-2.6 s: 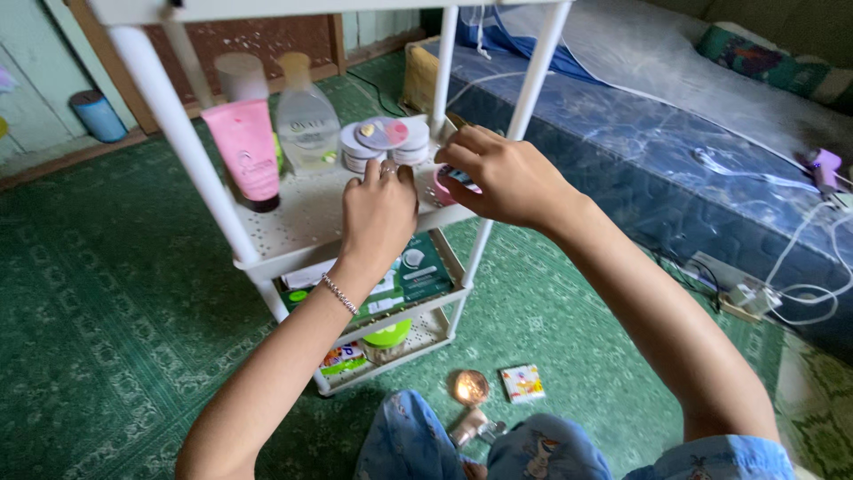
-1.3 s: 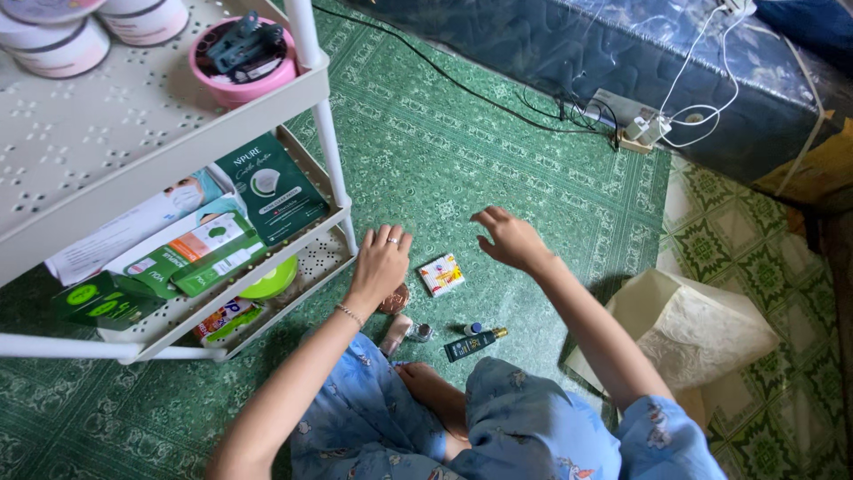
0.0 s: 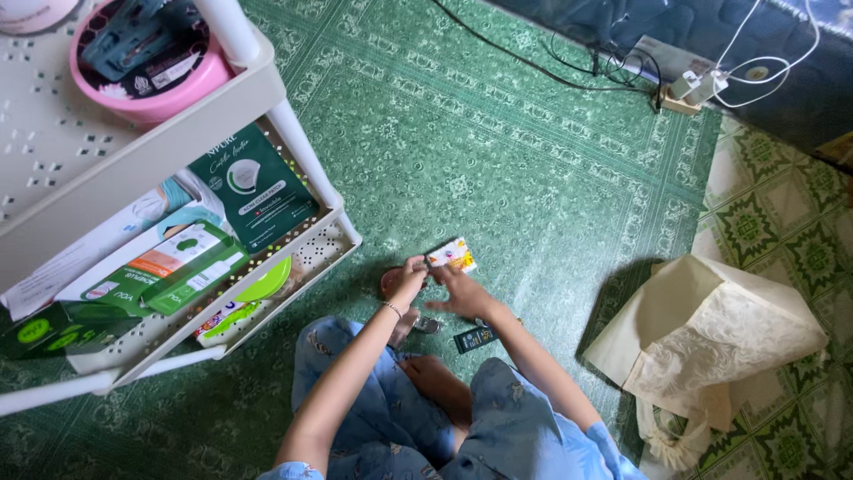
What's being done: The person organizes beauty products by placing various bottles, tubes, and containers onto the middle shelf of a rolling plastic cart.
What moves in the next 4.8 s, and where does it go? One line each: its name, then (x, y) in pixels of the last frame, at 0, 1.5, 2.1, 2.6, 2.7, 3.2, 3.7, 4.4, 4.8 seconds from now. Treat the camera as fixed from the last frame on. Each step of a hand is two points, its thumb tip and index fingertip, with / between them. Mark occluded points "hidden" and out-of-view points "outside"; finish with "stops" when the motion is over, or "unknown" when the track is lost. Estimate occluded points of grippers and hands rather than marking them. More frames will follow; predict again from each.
small clear bottle with blue cap: hidden (482, 321) (470, 281) (216, 272) (130, 257) outside outside outside outside
square glass perfume bottle: (426, 324) (443, 300) (438, 314) stops
left hand: (428, 267)/(426, 253) (434, 284)/(439, 276) (420, 274)/(433, 266) (132, 310)/(142, 297) (3, 318)/outside outside (110, 157)/(102, 154) (128, 168)/(104, 162) (126, 177)/(85, 162)
right hand: (428, 309)/(431, 272) (484, 336)/(478, 320) (472, 287)/(466, 272) (266, 232)/(225, 189) (182, 196)/(128, 149) outside outside outside outside

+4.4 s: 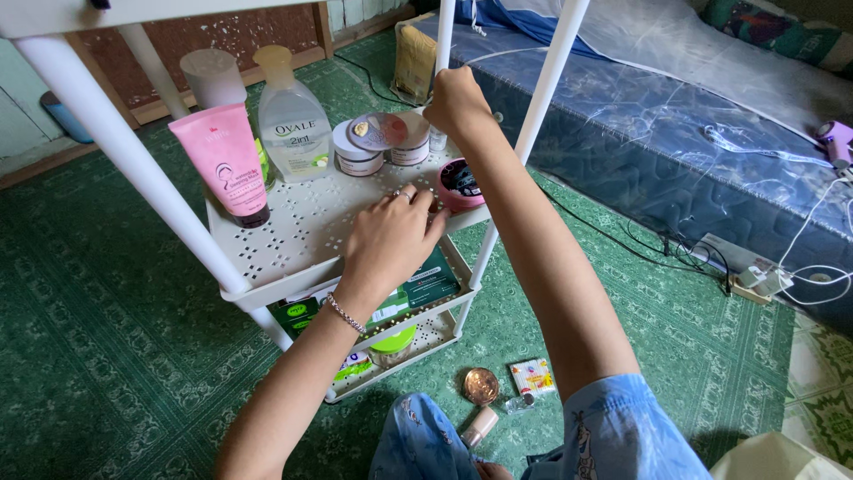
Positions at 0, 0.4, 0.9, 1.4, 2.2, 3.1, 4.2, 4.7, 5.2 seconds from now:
round copper jar: (480, 385) (480, 385) (480, 385) (480, 385) (480, 385) (475, 393) (498, 335) (447, 276) (371, 184)
left hand: (442, 212)/(422, 210) (447, 214)/(427, 206) (481, 219)/(485, 203) (563, 304)/(567, 297) (478, 377)/(484, 366) (481, 415)/(472, 370) (506, 355)/(493, 312) (464, 313)/(423, 296) (348, 265)/(334, 248)
right hand: (435, 111)/(443, 90) (435, 89)/(448, 75) (524, 178)/(521, 151) (593, 283)/(589, 272) (565, 354)/(562, 343) (535, 379)/(530, 363) (505, 326)/(493, 296) (465, 259)/(450, 206) (384, 160)/(370, 140)

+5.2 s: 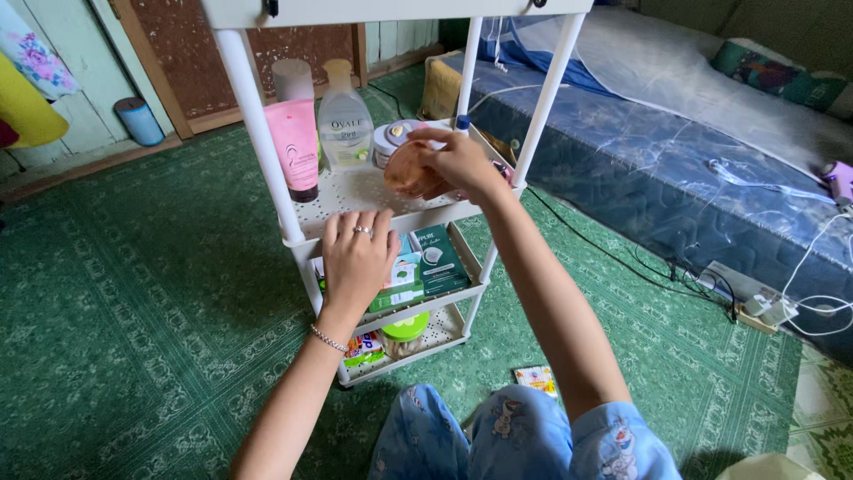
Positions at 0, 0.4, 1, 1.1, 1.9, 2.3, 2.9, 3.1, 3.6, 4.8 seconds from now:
round copper jar: (414, 171) (408, 177) (404, 181) (406, 181) (431, 177) stops
dark green tube with gold cap: (557, 466) (557, 466) (557, 466) (557, 466) (557, 466) (557, 466) (557, 466) (557, 466) (557, 466) outside
left hand: (394, 230)/(386, 214) (393, 230)/(386, 220) (396, 232)/(388, 220) (397, 233)/(388, 220) (396, 230)/(388, 217) (398, 230)/(390, 217) (414, 230)/(408, 213) (439, 242)/(446, 232) (532, 321)/(539, 314) (536, 440)/(543, 435)
right hand: (426, 152)/(415, 138) (416, 163)/(406, 157) (385, 199)/(376, 171) (392, 199)/(380, 170) (418, 191)/(423, 154) (417, 181)/(431, 154) (496, 151)/(504, 124) (540, 183)/(549, 157) (577, 285)/(578, 267) outside/(552, 464)

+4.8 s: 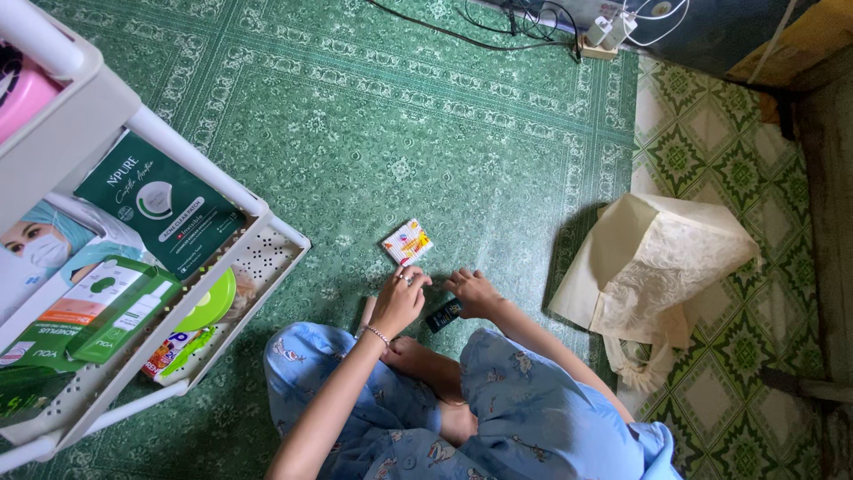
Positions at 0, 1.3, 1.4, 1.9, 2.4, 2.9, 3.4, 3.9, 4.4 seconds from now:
dark green tube with gold cap: (446, 313) (362, 216) (343, 218) outside outside outside outside outside outside
left hand: (421, 291)/(425, 283) (356, 210)/(346, 198) (335, 213)/(327, 199) outside outside outside outside outside outside
right hand: (464, 314)/(445, 287) (374, 241)/(362, 206) (353, 240)/(348, 208) (126, 293)/outside outside outside outside outside (123, 97)/(8, 84)

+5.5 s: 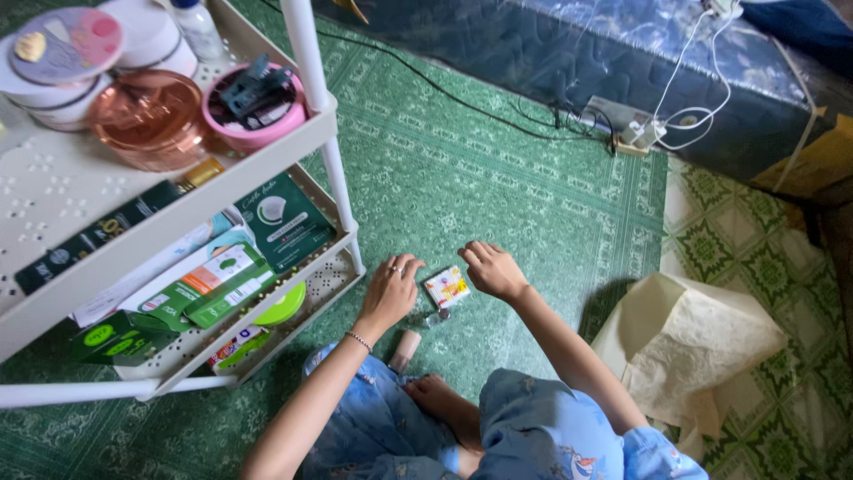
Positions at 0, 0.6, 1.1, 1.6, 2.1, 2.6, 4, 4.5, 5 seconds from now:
white and yellow cotton bud pack: (446, 285) (447, 287) (440, 293) (447, 291) (442, 268) (387, 257) outside outside outside
square glass perfume bottle: (436, 317) (436, 317) (438, 320) (431, 318) (398, 292) (303, 300) outside outside outside
left hand: (412, 281)/(418, 264) (420, 312)/(423, 293) (441, 338)/(441, 306) (435, 325)/(427, 311) (408, 296)/(399, 285) (328, 298)/(307, 279) outside outside outside
right hand: (469, 268)/(460, 254) (476, 290)/(458, 267) (464, 318)/(439, 275) (463, 308)/(451, 272) (460, 284)/(444, 244) (415, 264)/(384, 215) outside outside outside

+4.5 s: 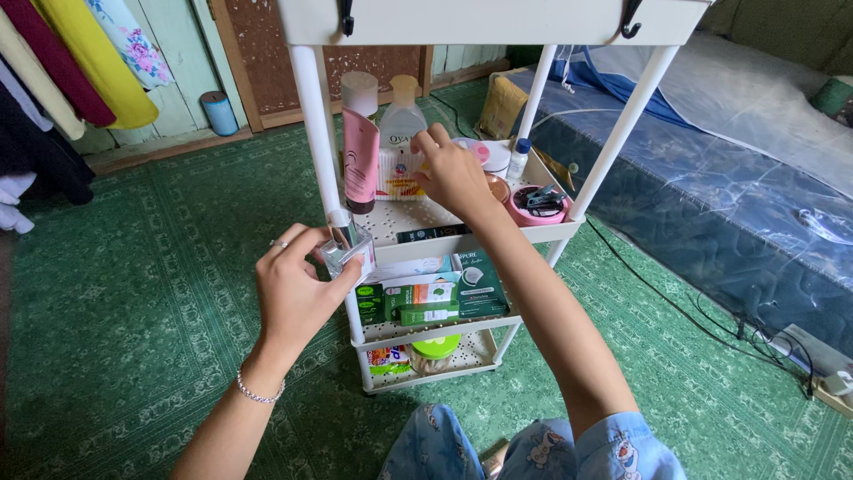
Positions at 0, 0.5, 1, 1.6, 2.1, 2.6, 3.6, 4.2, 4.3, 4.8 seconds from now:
square glass perfume bottle: (346, 249) (345, 251) (345, 259) (349, 262) (378, 238) (416, 178) (439, 180) (440, 173) stops
left hand: (354, 259)/(339, 239) (353, 262)/(338, 242) (353, 267)/(337, 247) (356, 269)/(344, 246) (386, 251)/(370, 223) (429, 187)/(402, 161) (403, 182)/(405, 165) (454, 195)/(452, 174) (472, 209)/(470, 188) (523, 327)/(528, 318)
right hand: (417, 177)/(417, 148) (407, 172)/(408, 142) (365, 133)/(358, 110) (370, 133)/(343, 104) (374, 119)/(364, 77) (415, 173)/(408, 146) (434, 160)/(434, 137) (484, 167)/(476, 144) (504, 187)/(494, 160) (550, 316)/(539, 292)

